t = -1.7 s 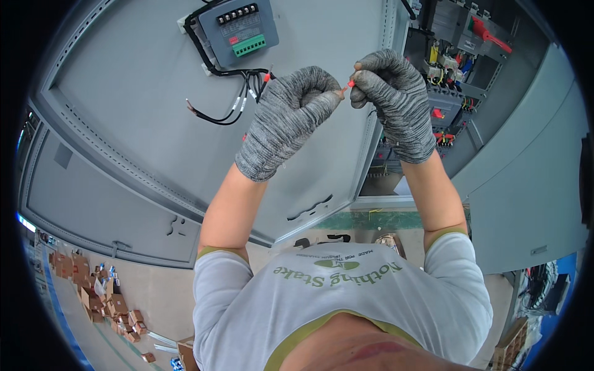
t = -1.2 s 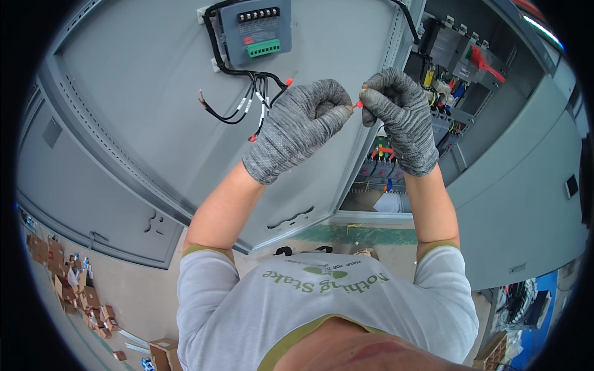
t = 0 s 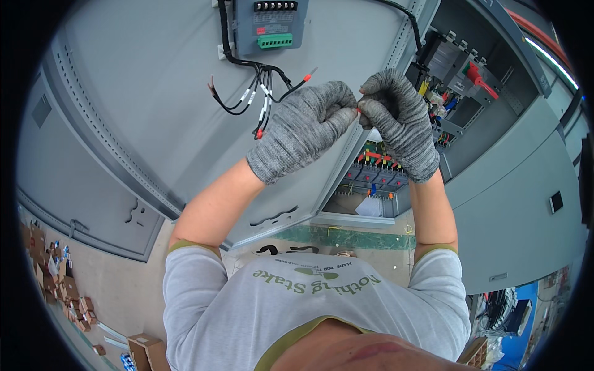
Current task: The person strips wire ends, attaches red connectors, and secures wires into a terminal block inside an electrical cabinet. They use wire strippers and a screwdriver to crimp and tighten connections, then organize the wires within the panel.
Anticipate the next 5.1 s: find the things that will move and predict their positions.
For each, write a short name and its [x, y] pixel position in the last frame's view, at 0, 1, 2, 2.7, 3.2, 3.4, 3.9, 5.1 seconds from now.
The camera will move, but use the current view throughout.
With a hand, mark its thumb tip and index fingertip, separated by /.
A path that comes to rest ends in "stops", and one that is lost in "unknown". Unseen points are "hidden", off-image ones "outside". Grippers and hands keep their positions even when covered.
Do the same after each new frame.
black wire pair with white labels: [320, 106] [313, 102] [309, 99] [313, 103] [315, 104] [314, 103] [312, 103] [279, 83]
red ferrule connector: [359, 111] [357, 103] [356, 105] [359, 113] [363, 108] [360, 110] [362, 110] [299, 62]
left hand: [352, 114]/[348, 111] [347, 109]/[341, 107] [341, 112]/[338, 111] [348, 115]/[345, 112] [347, 115]/[344, 110] [340, 117]/[337, 112] [349, 114]/[346, 108] [304, 57]/[308, 62]
right hand: [364, 101]/[366, 92] [360, 102]/[359, 105] [367, 98]/[358, 105] [366, 108]/[363, 117] [371, 104]/[367, 114] [367, 107]/[366, 116] [367, 107]/[367, 115] [312, 81]/[314, 81]

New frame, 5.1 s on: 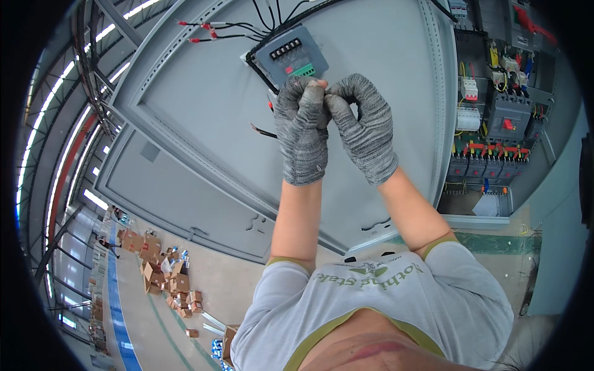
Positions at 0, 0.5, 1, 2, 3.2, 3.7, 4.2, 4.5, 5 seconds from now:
black wire pair with white labels: [320, 104] [323, 98] [339, 90] [347, 110] [345, 128] [332, 145] stops
red ferrule connector: [322, 84] [319, 89] [360, 81] [389, 102] [369, 154] [364, 151] stops
red ferrule connector: hidden hidden hidden hidden hidden [370, 205] [354, 209] [347, 206] [342, 207]
red ferrule connector: hidden hidden hidden hidden hidden [368, 199] [353, 204] [344, 206] [330, 209]
left hand: [312, 84]/[322, 85] [309, 94]/[313, 95] [354, 99]/[356, 97] [390, 109]/[388, 104] [355, 157]/[370, 143] [341, 190]/[365, 170] [325, 192]/[350, 170] [320, 192]/[346, 172] [316, 196]/[331, 190]
right hand: [331, 99]/[335, 97] [326, 101]/[330, 100] [363, 89]/[364, 86] [398, 100]/[401, 95] [416, 133]/[416, 122] [376, 207]/[375, 199] [359, 213]/[358, 205] [350, 210]/[349, 202] [344, 211]/[346, 208]

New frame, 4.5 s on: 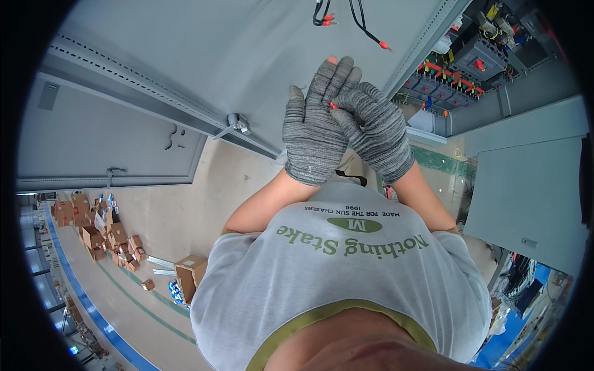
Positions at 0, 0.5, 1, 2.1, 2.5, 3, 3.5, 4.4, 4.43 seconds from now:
red ferrule connector: [333, 106] [327, 107] [441, 81] outside outside outside outside outside outside
red ferrule connector: [329, 106] [307, 110] hidden hidden hidden hidden hidden hidden hidden
left hand: [293, 84]/[334, 59] [285, 91]/[309, 82] outside outside outside outside outside outside outside
right hand: [337, 112]/[338, 101] [331, 113]/[333, 109] [450, 85]/[451, 72] outside outside outside outside outside outside

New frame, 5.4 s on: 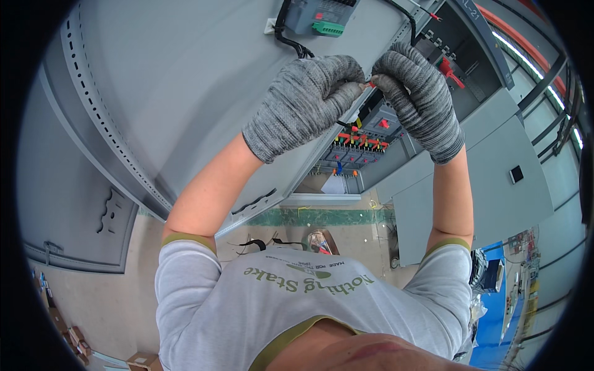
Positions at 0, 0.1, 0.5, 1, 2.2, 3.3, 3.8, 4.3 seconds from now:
black wire pair with white labels: [343, 83] [343, 84] [346, 85] [342, 86] [324, 67] [325, 67] hidden hidden
red ferrule connector: [372, 83] [371, 83] [374, 85] [371, 88] [329, 40] [319, 39] hidden hidden
left hand: [359, 88]/[354, 80] [359, 89]/[353, 80] [360, 90]/[355, 82] [358, 91]/[353, 83] [323, 51]/[326, 49] [314, 43]/[312, 34] unknown
right hand: [379, 79]/[379, 71] [381, 84]/[380, 77] [381, 87]/[379, 73] [375, 86]/[375, 71] [320, 76]/[323, 60] [326, 59]/[318, 52] unknown

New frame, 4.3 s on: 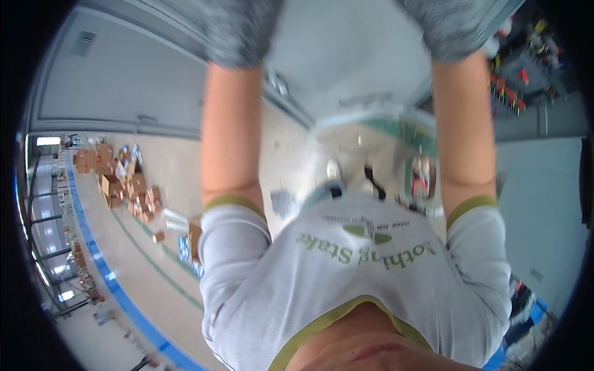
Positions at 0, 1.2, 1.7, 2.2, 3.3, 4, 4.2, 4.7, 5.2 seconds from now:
red ferrule connector: hidden [274, 33] outside outside outside outside outside hidden outside
left hand: outside [203, 26]/outside outside outside outside outside stops

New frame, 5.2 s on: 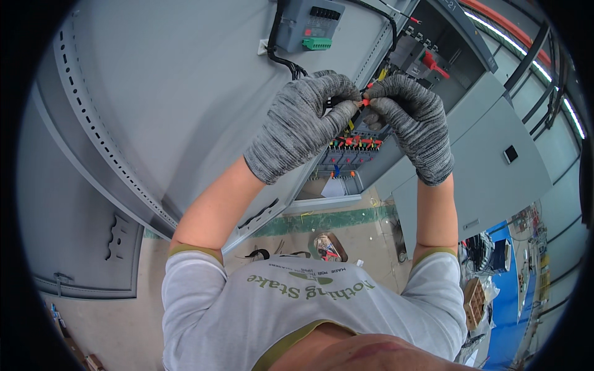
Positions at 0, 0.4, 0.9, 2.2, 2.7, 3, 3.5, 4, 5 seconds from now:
black wire pair with white labels: [341, 101] [340, 99] [337, 100] [340, 99] [343, 99] [341, 102] [339, 103] [342, 99] [331, 90]
red ferrule connector: [366, 102] [364, 102] [362, 101] [360, 99] [360, 100] [361, 103] [358, 104] [361, 100] [351, 93]
left hand: [353, 105]/[354, 100] [353, 106]/[353, 99] [351, 103]/[349, 99] [346, 102]/[341, 95] [352, 103]/[349, 96] [346, 105]/[345, 100] [345, 106]/[344, 103] [347, 101]/[350, 98] [339, 95]/[338, 96]
right hand: [378, 99]/[371, 94] [373, 102]/[372, 97] [366, 102]/[368, 96] [368, 95]/[367, 91] [365, 99]/[367, 93] [371, 102]/[371, 97] [367, 104]/[366, 95] [366, 100]/[364, 89] [361, 92]/[356, 78]

